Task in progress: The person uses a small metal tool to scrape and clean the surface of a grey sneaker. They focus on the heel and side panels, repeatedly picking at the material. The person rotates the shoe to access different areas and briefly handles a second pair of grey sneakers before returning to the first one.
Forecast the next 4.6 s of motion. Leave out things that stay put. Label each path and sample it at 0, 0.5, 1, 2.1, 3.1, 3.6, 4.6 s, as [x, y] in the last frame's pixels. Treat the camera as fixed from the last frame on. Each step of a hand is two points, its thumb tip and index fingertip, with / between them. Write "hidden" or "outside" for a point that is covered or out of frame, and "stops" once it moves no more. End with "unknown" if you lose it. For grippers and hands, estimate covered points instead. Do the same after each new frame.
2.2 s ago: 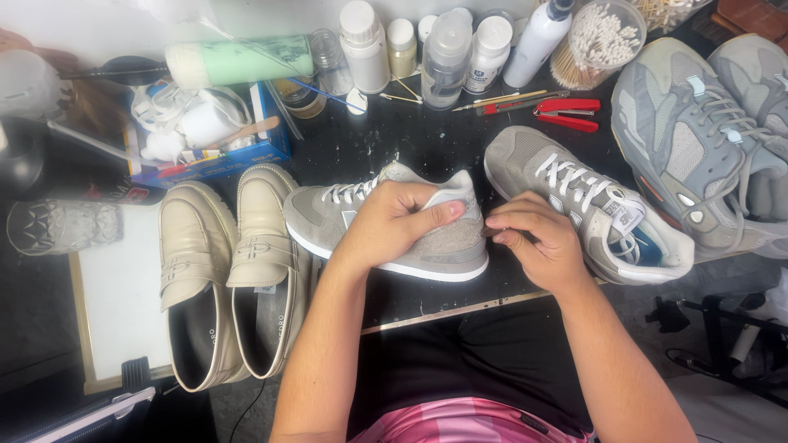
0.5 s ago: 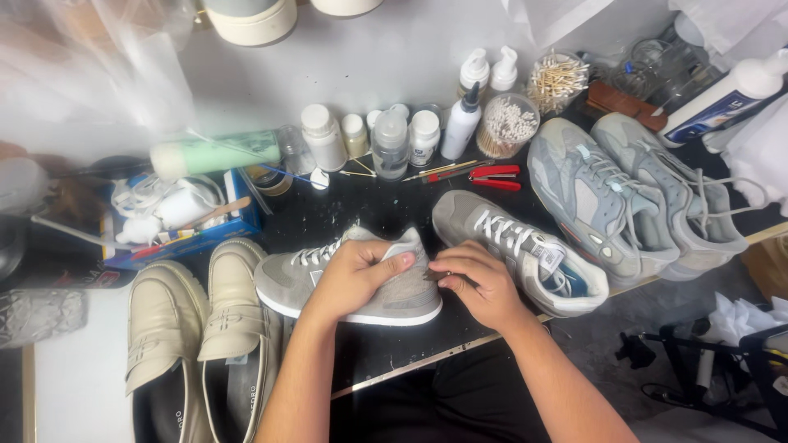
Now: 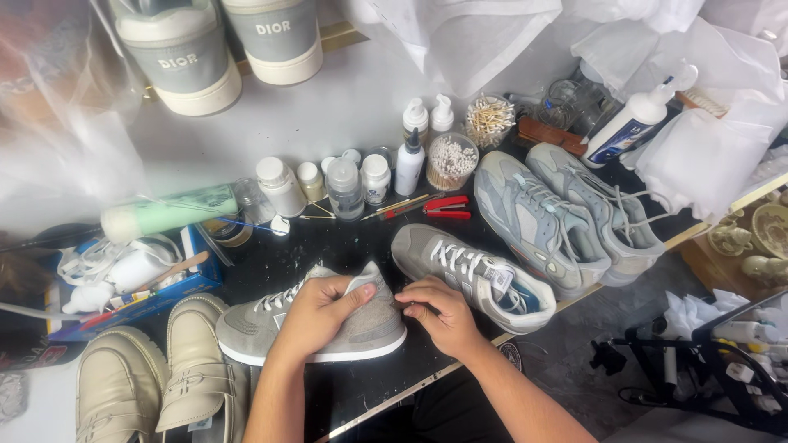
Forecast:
left hand: [371, 290]/[370, 304] [366, 295]/[371, 298] [367, 292]/[374, 289] stops

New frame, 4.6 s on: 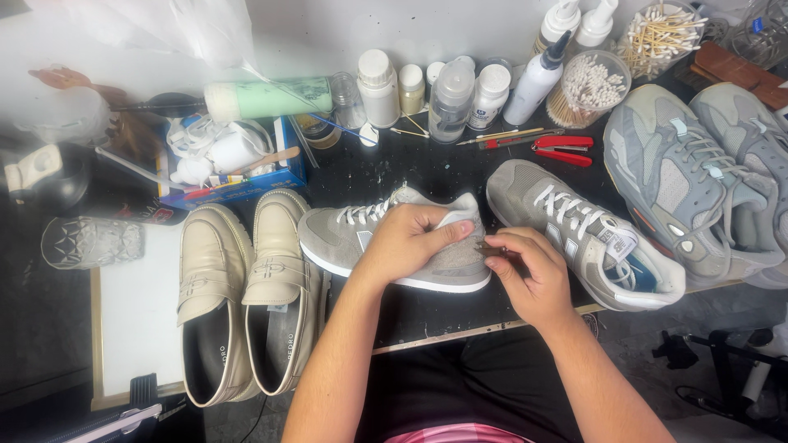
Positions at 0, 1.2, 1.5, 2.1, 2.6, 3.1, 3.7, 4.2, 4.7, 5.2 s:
small metal scraping tool: [497, 252] [497, 250] [498, 256] [480, 261] [483, 262] [480, 266] [476, 265] [475, 264] [473, 271] [482, 266]
left hand: [469, 227]/[469, 222] [466, 226]/[467, 225] [463, 223]/[467, 223] [463, 227]/[462, 234] [463, 227]/[463, 234] [463, 229]/[462, 233] [468, 230]/[466, 234] [467, 229]/[464, 235] [475, 234]/[454, 250] [479, 230]/[460, 238]
right hand: [487, 259]/[490, 240] [485, 256]/[488, 238] [489, 263]/[493, 243] [483, 269]/[483, 253] [486, 270]/[487, 250] [484, 274]/[483, 257] [482, 276]/[480, 256] stops

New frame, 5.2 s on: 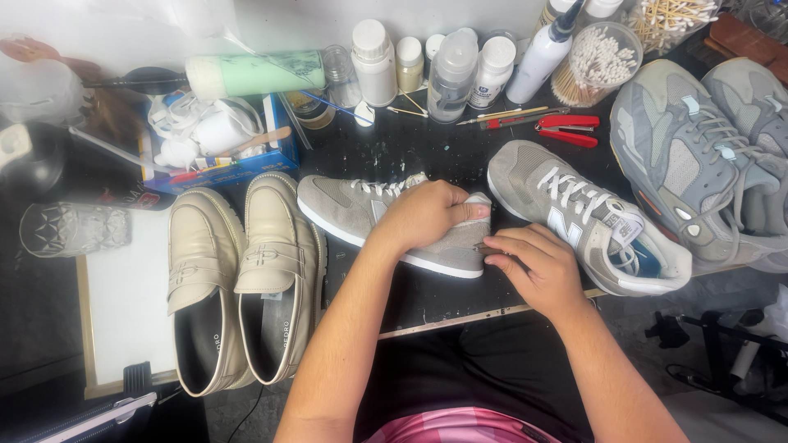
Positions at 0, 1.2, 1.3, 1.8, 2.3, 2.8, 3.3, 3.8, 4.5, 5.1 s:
small metal scraping tool: [492, 250] [491, 245] [489, 255] [476, 242] [471, 239] [473, 239] [471, 238] [476, 236] [460, 236] [454, 236]
left hand: [490, 211]/[468, 219] [461, 236]/[454, 221] [460, 236]/[446, 219] [462, 217]/[442, 210] [462, 216]/[440, 210] [463, 215]/[441, 209] [464, 214]/[440, 207] [462, 214]/[441, 208] [450, 203]/[441, 199] [417, 188]/[430, 179]
right hand: [487, 261]/[491, 241] [489, 257]/[490, 234] [487, 261]/[486, 240] [478, 254]/[473, 232] [478, 249]/[471, 230] [477, 248]/[474, 230] [473, 248]/[470, 230] [477, 246]/[473, 225] [463, 245]/[461, 229] [460, 246]/[457, 230]

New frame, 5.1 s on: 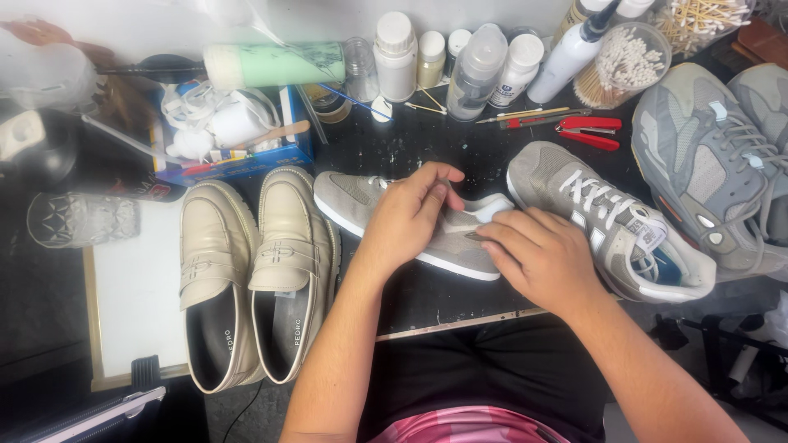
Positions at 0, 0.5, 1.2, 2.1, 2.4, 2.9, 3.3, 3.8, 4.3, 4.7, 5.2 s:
small metal scraping tool: [479, 236] [470, 236] [490, 235] [496, 237] [502, 238] [499, 237] stops
left hand: [444, 186]/[457, 177] [437, 181]/[450, 159] stops
right hand: [485, 247]/[484, 230] [477, 246]/[474, 231] [497, 248]/[493, 229] [501, 248]/[497, 229] [506, 249]/[504, 230] [504, 248]/[502, 229] [505, 247]/[503, 227] [497, 248]/[495, 225] stops

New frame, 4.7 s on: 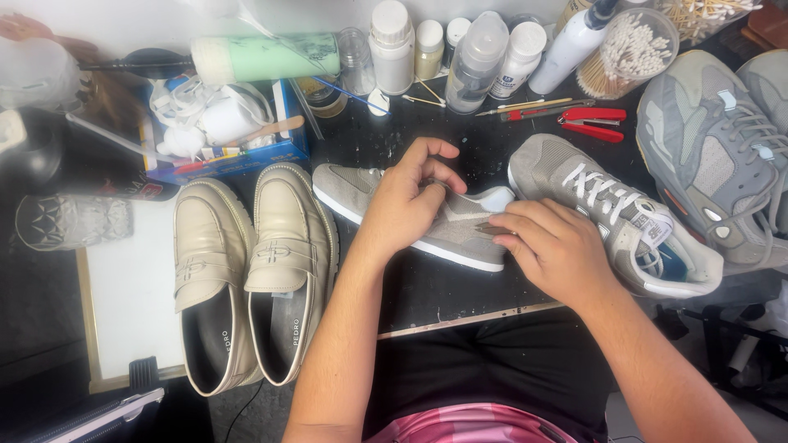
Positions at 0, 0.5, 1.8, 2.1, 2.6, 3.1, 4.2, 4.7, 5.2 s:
grey suede sneaker with white laces: [412, 217] [414, 215] [412, 221] [420, 221] [421, 237] [422, 233] stops
small metal scraping tool: [495, 230] [494, 229] [525, 236] [552, 214] [529, 249] [493, 295] [516, 250] [494, 291] [512, 279]
left hand: [438, 188]/[452, 149] [440, 186]/[452, 151] [469, 262]/[469, 214] [491, 255]/[472, 220] [488, 202]/[462, 213] [461, 197]/[460, 186] [459, 201]/[465, 182] [459, 215]/[466, 182] [462, 214]/[481, 186]
right hand: [499, 242]/[496, 222] [498, 240]/[495, 222] [488, 243]/[511, 197] [526, 203]/[521, 185] [501, 235]/[500, 214] [461, 279]/[460, 246] [477, 248]/[500, 195] [461, 281]/[465, 236] [477, 270]/[489, 227]

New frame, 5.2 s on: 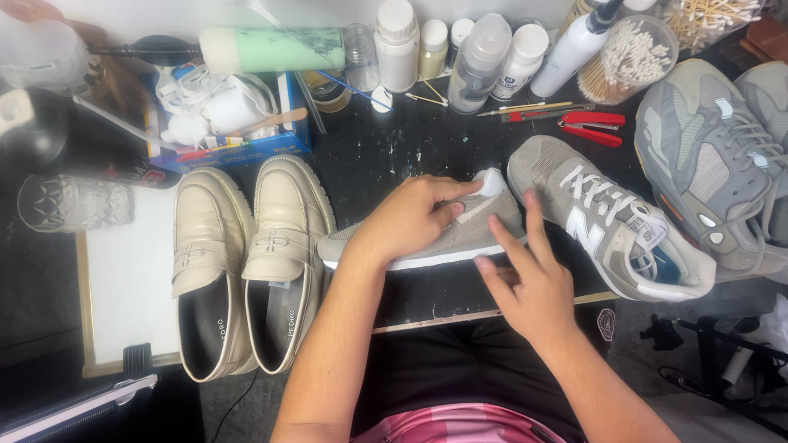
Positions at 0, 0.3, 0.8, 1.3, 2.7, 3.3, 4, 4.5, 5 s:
grey suede sneaker with white laces: [424, 226] [429, 228] [430, 228] [428, 213] [420, 210] stops
small metal scraping tool: [508, 276] [535, 283] [541, 243] [557, 266] [475, 222] [475, 222] [473, 220] [468, 220] [459, 222]
left hand: [461, 210]/[480, 183] [471, 213]/[507, 196] [442, 253]/[446, 208] [389, 224]/[414, 198] [443, 245]/[424, 201] stops
right hand: [474, 267]/[488, 224] [494, 269]/[506, 232] [509, 238]/[517, 195] [517, 266]/[531, 218] [468, 230]/[465, 217] [469, 231]/[468, 218] [462, 228]/[467, 215] stops

